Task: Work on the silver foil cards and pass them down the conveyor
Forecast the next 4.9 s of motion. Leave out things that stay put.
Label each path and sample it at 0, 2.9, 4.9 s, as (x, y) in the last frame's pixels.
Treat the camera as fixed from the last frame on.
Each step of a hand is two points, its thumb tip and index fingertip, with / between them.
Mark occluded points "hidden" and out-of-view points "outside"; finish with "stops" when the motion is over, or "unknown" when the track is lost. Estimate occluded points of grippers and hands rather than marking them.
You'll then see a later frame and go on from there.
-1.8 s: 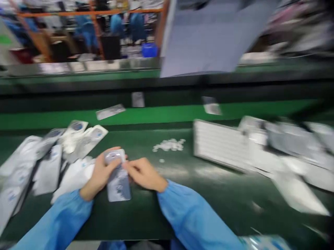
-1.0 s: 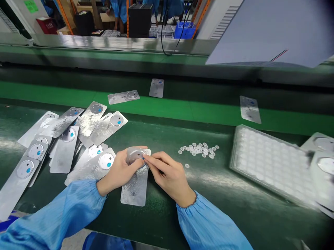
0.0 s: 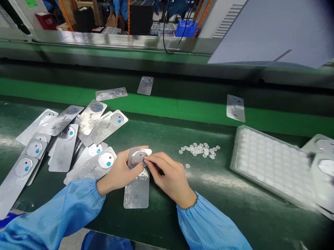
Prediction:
silver foil card: (137, 179) (153, 178) (153, 178)
silver foil card: (236, 108) (236, 108) (124, 143)
silver foil card: (146, 85) (106, 71) (107, 130)
left hand: (147, 163)/(148, 149) (120, 91)/(118, 82) (131, 154)/(122, 129)

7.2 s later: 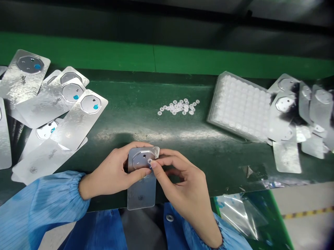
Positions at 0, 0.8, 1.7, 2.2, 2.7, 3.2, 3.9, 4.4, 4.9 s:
silver foil card: (141, 179) (137, 164) (133, 17) stops
silver foil card: (79, 121) (79, 121) (114, 144) (117, 151) (119, 154) (118, 154) (116, 152) (116, 156) (114, 157)
left hand: (151, 172)/(154, 151) (133, 138)/(129, 123) (120, 126)/(124, 130) (127, 133)/(118, 150) (129, 141)/(124, 152) (127, 140)/(123, 152) (120, 131)/(128, 138) (123, 129)/(129, 133) (122, 131)/(128, 134)
right hand: (154, 163)/(152, 166) (146, 155)/(156, 172) (121, 140)/(119, 142) (137, 139)/(125, 135) (135, 140)/(125, 136) (133, 139)/(130, 140) (142, 142)/(140, 143) unknown

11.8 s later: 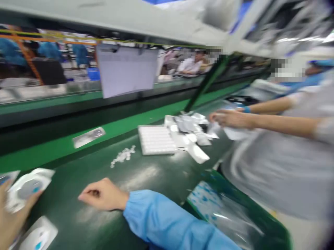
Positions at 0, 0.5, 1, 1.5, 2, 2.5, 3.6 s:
silver foil card: hidden (79, 188) (78, 201) (91, 208) (90, 212) (91, 212) (91, 207)
right hand: (81, 200)/(82, 201) (82, 209)/(96, 204) (85, 200)/(102, 203) (97, 188)/(87, 187) (96, 189)/(89, 190) (96, 188)/(92, 191) (228, 194)/(229, 200)

